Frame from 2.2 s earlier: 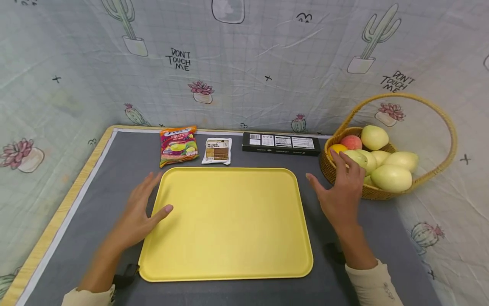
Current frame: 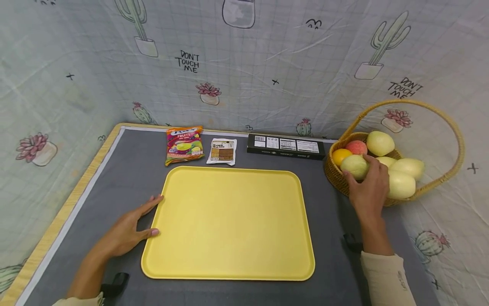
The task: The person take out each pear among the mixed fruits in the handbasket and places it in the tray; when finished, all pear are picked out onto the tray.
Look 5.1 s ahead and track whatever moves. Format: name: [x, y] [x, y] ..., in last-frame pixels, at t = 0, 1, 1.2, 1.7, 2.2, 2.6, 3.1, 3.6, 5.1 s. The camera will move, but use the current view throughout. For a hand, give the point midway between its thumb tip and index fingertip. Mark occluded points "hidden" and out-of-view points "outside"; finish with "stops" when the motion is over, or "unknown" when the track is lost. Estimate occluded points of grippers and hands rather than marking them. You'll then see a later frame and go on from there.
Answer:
pale green pear: [355, 167] [321, 165] [308, 169] [287, 179] [280, 183] stops
pale green pear: [400, 184] [400, 184] [400, 184] [400, 184] [400, 184] [400, 184] [400, 184] [400, 184] [382, 181]
right hand: [355, 162] [319, 163] [306, 167] [283, 177] [276, 181] [274, 182] [293, 175] [333, 171] [380, 179]

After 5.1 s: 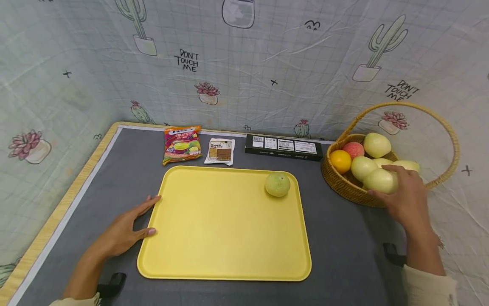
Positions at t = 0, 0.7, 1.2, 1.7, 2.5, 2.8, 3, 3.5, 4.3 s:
pale green pear: [380, 181] [359, 177] [333, 176] [309, 175] [271, 172] [259, 171] [254, 173] [248, 178] [246, 183]
right hand: [377, 180] [355, 176] [331, 176] [308, 175] [267, 172] [256, 172] [249, 173] [242, 179] [242, 179]

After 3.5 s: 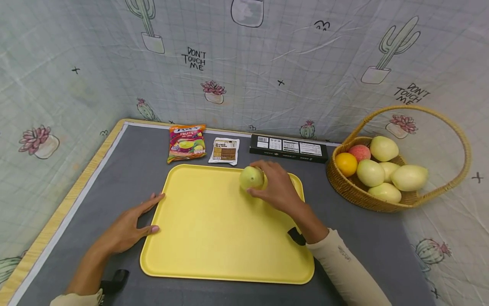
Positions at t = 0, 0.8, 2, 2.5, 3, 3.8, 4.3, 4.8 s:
right hand: [247, 179] [246, 179] [290, 158] [323, 158] [353, 162] [364, 168] stops

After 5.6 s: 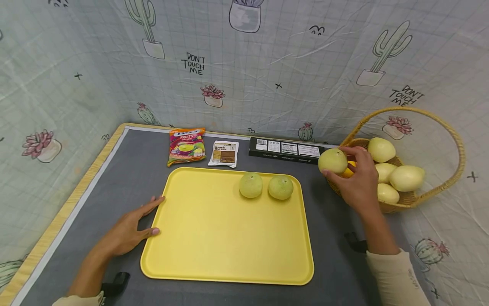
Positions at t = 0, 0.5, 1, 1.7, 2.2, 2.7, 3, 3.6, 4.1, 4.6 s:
pale green pear: [332, 162] [307, 163] [282, 164] [248, 166] [231, 171] [222, 178] [221, 181] stops
right hand: [332, 159] [306, 161] [279, 162] [245, 167] [227, 172] [218, 178] [216, 181] [217, 182] [219, 178] [238, 171]

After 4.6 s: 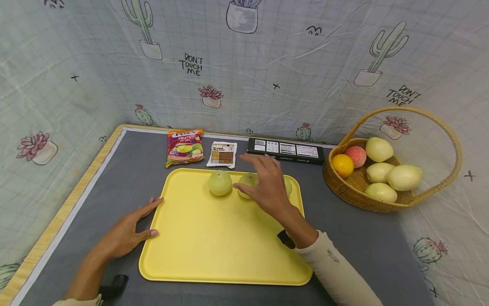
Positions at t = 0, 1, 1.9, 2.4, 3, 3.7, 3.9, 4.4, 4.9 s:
pale green pear: [404, 178] [404, 178] [404, 178] [404, 178] [402, 174] [398, 173] [398, 173] [393, 171] [373, 158]
right hand: [236, 172] [301, 161] [368, 159] [393, 159] [398, 161] [400, 167] [398, 168] [394, 166] [373, 154]

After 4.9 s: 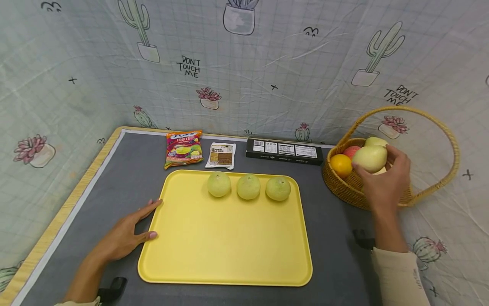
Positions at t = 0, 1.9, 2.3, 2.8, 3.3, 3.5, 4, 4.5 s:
pale green pear: [370, 158] [266, 152] [244, 158] [221, 164] [199, 172] [192, 177] [186, 182] [186, 183]
right hand: [371, 154] [263, 150] [240, 156] [216, 163] [193, 173] [186, 176] [180, 182] [179, 185]

